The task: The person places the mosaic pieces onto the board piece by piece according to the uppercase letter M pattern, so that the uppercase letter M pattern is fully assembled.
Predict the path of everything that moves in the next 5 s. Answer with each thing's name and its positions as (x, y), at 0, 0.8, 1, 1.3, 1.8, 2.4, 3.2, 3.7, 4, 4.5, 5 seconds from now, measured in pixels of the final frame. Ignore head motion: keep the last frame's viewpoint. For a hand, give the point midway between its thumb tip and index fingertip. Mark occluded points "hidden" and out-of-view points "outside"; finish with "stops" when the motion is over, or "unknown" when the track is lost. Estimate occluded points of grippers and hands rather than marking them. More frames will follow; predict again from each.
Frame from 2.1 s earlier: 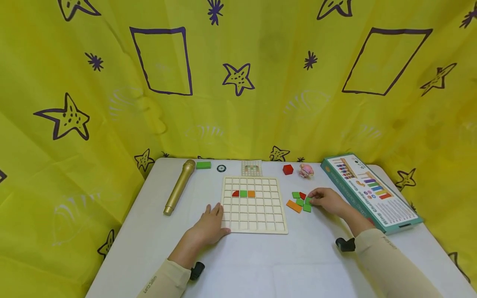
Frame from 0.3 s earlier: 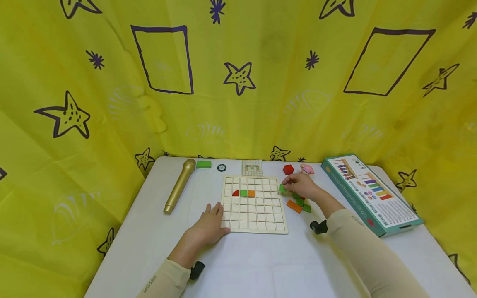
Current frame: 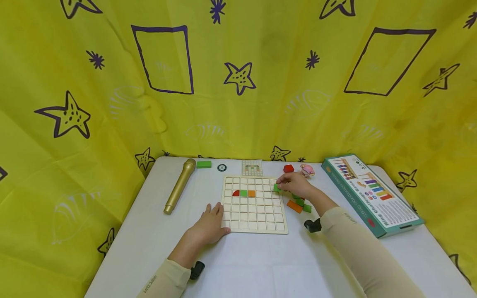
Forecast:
green square mosaic tile: (277, 188) (265, 191) (263, 191) (260, 193) stops
right hand: (281, 186) (270, 190) (268, 190) (265, 191) (263, 193) (263, 194) (263, 193) (266, 188) (272, 185) (285, 184) (295, 187)

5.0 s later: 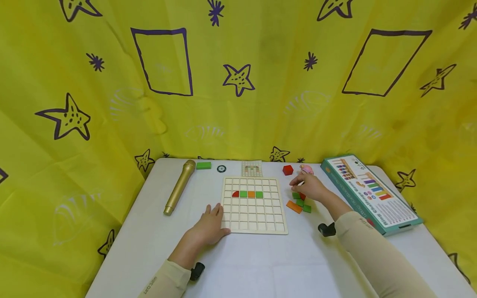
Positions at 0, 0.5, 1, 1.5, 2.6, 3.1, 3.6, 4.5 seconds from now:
red quarter-circle mosaic tile: (303, 197) (303, 197) (303, 195) (303, 194) (308, 196) (304, 188) (295, 189) (278, 190)
right hand: (294, 188) (302, 191) (305, 196) (305, 196) (310, 196) (305, 191) (298, 190) (282, 191)

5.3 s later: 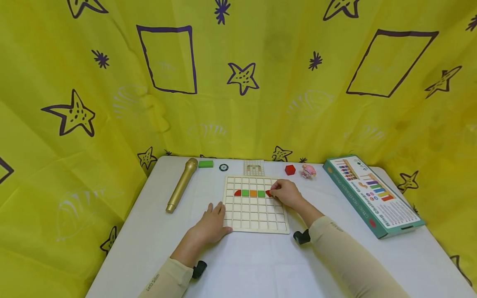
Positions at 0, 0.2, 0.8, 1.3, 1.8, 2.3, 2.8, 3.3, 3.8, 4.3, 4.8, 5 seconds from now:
right hand: (274, 192) (275, 193) (274, 195) (273, 195) (273, 195) (274, 193) (285, 191) (295, 191) (300, 194) stops

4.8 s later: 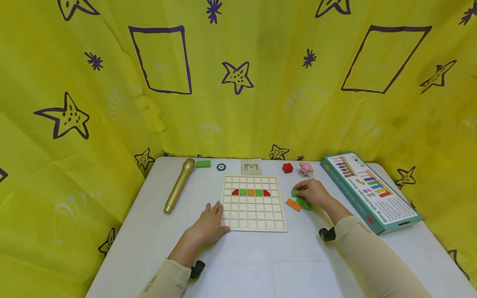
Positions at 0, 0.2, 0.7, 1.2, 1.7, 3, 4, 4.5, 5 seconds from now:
green square mosaic tile: (294, 193) (294, 194) (286, 190) (270, 190) (255, 192) (235, 199) stops
right hand: (298, 193) (297, 192) (289, 188) (274, 188) (259, 191) (238, 197) (237, 198) (238, 199) (243, 198)

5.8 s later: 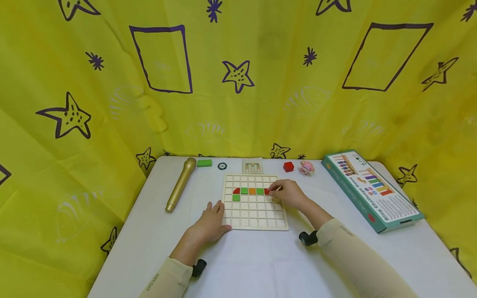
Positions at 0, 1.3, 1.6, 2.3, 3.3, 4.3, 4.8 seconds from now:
green square mosaic tile: (307, 205) (307, 205) (307, 203) (307, 203) (295, 194) (260, 194) (253, 197)
right hand: (273, 193) (307, 201) (310, 204) (312, 206) (300, 194) (264, 193) (257, 195)

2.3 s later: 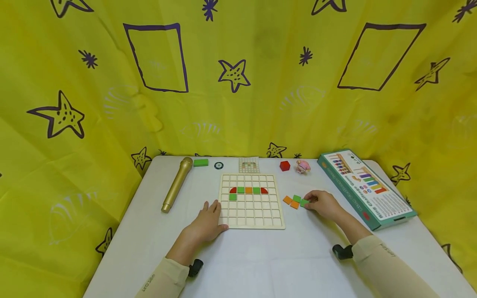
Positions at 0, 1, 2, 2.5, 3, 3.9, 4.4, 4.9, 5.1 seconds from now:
green square mosaic tile: (303, 202) (291, 193) (257, 194) (249, 196) stops
right hand: (308, 204) (296, 193) (261, 192) (253, 194) (252, 197) (252, 197) (256, 195) (270, 189) (278, 190)

